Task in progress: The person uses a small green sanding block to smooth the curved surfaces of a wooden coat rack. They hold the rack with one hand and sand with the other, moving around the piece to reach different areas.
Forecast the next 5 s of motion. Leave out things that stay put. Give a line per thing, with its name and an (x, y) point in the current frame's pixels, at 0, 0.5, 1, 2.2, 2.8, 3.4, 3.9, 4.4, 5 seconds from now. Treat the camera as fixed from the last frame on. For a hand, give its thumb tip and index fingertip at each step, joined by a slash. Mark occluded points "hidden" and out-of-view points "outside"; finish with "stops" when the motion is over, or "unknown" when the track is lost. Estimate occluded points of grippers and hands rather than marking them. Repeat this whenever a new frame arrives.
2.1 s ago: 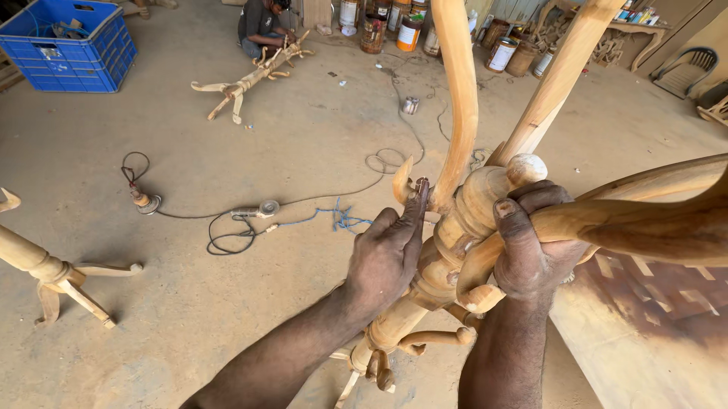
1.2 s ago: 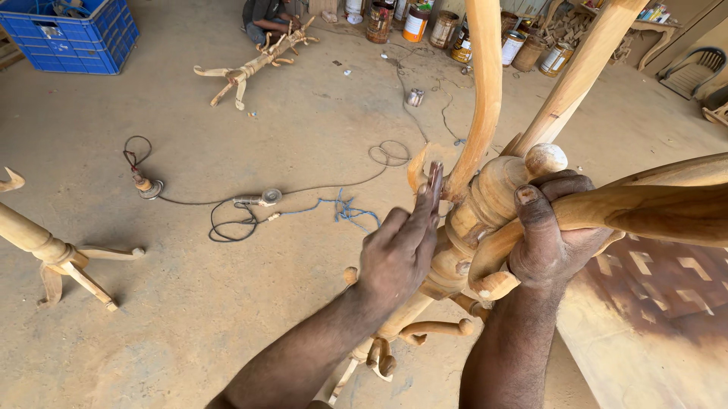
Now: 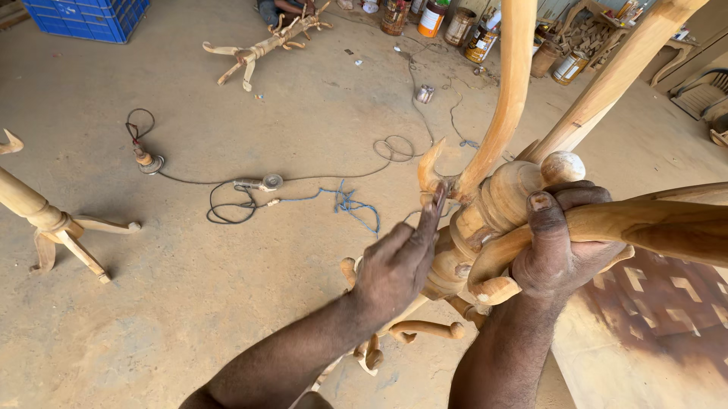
small folded reddish-brown and green sandpaper: (439, 195) (465, 144) (449, 195) (431, 171) (448, 159) (438, 171) (507, 148) (441, 174) (481, 179)
left hand: (431, 240)/(431, 211) (457, 190)/(453, 182) (422, 238)/(446, 191) (430, 172)/(403, 173) (439, 162)/(449, 147) (447, 149)/(465, 141) (471, 163)/(486, 155) (451, 151)/(469, 142) (454, 187)/(468, 182)
right hand: (541, 209)/(546, 215) (541, 203)/(545, 205) (541, 206)/(549, 212) (536, 204)/(549, 208) (570, 218)/(574, 225) (602, 236)/(592, 257) (615, 236)/(614, 256) (622, 242)/(621, 256) (640, 244)/(636, 256)

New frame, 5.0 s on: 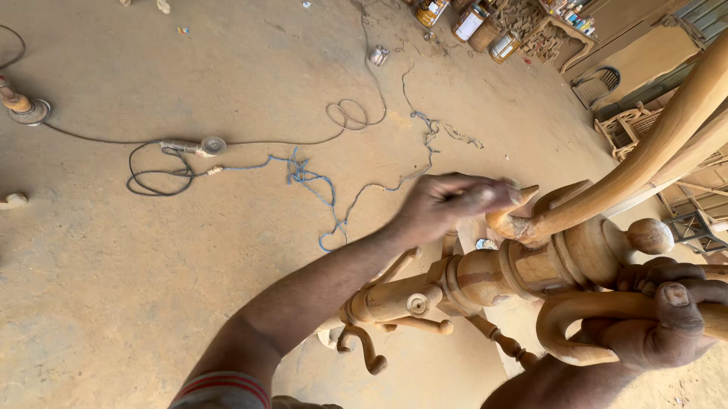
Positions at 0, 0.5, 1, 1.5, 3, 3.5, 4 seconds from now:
wooden coat rack with curved hooks: (495, 275) (498, 274) (497, 284) (495, 298) (523, 252) (518, 251) (500, 256)
small folded reddish-brown and green sandpaper: (500, 195) (563, 189) (572, 222) (556, 238) (485, 282) (475, 265) hidden
left hand: (475, 201)/(483, 195) (536, 185)/(545, 182) (546, 209)/(563, 216) (535, 220)/(558, 224) (488, 308)/(525, 233) (470, 279)/(498, 249) (472, 238)/(478, 240)
right hand: (672, 292)/(660, 297) (669, 298)/(658, 309) (693, 344)/(673, 360) (717, 385)/(696, 400) (652, 307)/(653, 325) (647, 302)/(637, 322) (663, 306)/(653, 326)

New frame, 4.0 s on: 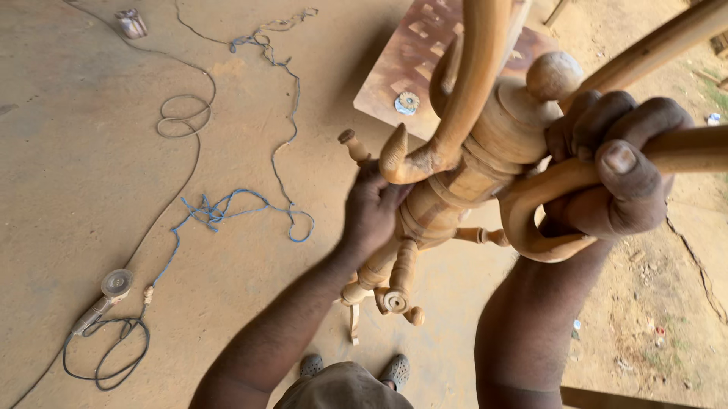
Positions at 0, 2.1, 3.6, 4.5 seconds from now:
wooden coat rack with curved hooks: (441, 202) (436, 204) (431, 193) (425, 191)
small folded reddish-brown and green sandpaper: hidden (408, 202) (420, 219) (405, 217)
left hand: (399, 177)/(404, 168) (416, 210)/(414, 171) (409, 233)/(395, 210) (420, 232)/(375, 138)
right hand: (619, 141)/(616, 153) (633, 177)/(632, 188) (579, 155)/(582, 159) (569, 145)/(570, 152)

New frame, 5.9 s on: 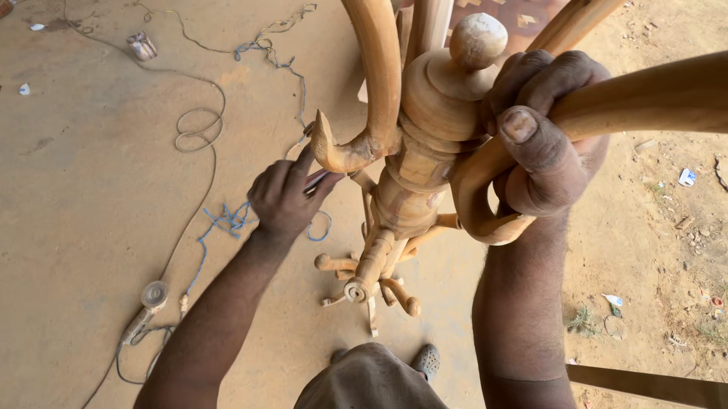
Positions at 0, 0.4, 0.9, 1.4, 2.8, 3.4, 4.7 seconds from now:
wooden coat rack with curved hooks: (412, 193) (395, 189) (395, 189) (393, 189) (399, 196) (404, 196) (404, 192)
small folded reddish-brown and green sandpaper: (316, 180) (300, 234) (430, 294) (408, 222) (413, 211) hidden hidden
left hand: (341, 181)/(313, 159) (290, 251)/(277, 228) (369, 366)/(390, 323) (376, 185)/(370, 128) (411, 199)/(408, 150) (411, 197)/(414, 176) (400, 196)/(374, 137)
right hand: (523, 124)/(536, 121) (547, 236)/(532, 209) (415, 304)/(434, 264) (383, 218)/(426, 186) (405, 223)/(421, 177) (406, 217)/(412, 191) (413, 221)/(404, 216)

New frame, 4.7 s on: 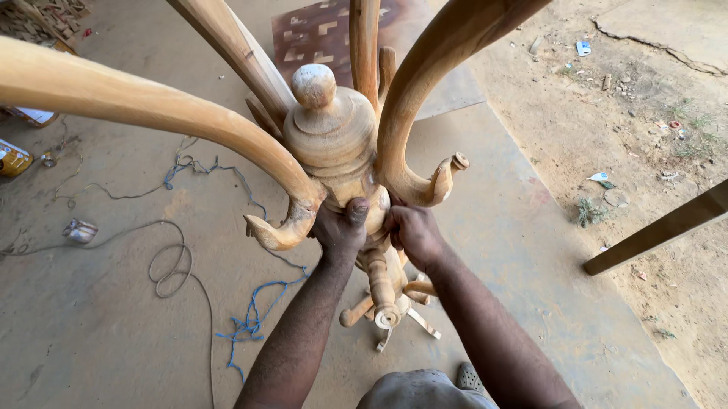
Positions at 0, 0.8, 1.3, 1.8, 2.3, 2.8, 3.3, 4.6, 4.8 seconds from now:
wooden coat rack with curved hooks: (364, 207) (363, 214) (378, 206) (374, 214) (374, 206) (375, 214) (373, 213) (379, 214) (372, 209)
small folded reddish-brown and green sandpaper: hidden (393, 236) (367, 222) (364, 228) (365, 228) (366, 228) (365, 238) (408, 245) (356, 253)
left hand: (360, 213)/(313, 180) (352, 213)/(346, 188) (361, 213)/(352, 177) (346, 202)/(338, 174) (332, 197)/(340, 177) (280, 205)/(344, 170) (320, 191)/(351, 166) (338, 187)/(333, 163) (335, 185)/(329, 161)
right hand: (389, 224)/(381, 225) (419, 277)/(404, 220) (402, 229)/(358, 226) (399, 233)/(354, 232) (389, 215)/(341, 227) (407, 232)/(363, 238) (414, 238)/(362, 251) (427, 244)/(428, 235) (402, 259)/(384, 245)

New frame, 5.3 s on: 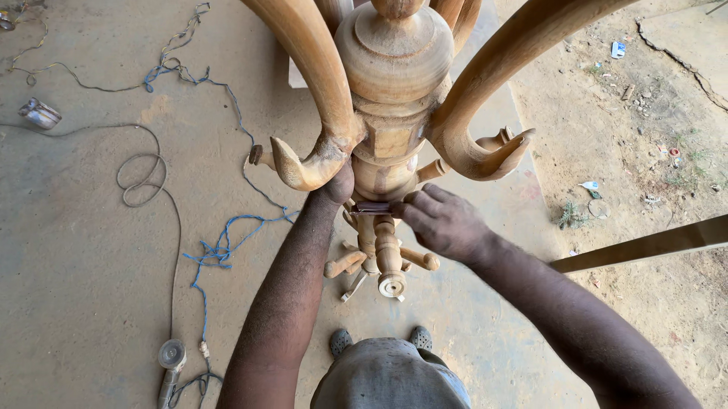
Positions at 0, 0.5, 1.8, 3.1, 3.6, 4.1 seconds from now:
small folded reddish-brown and green sandpaper: (372, 208) (430, 192) (423, 167) (449, 203) (390, 206) (346, 191)
left hand: (346, 133)/(344, 102) (356, 133)/(351, 104) (345, 137)/(343, 111) (354, 133)/(348, 110) (399, 268)/(375, 207) (342, 191)/(335, 171)
right hand: (412, 215)/(391, 204) (458, 211)/(446, 201) (422, 180)/(424, 190) (468, 218)/(466, 214) (407, 247)/(417, 217) (439, 178)/(462, 131)

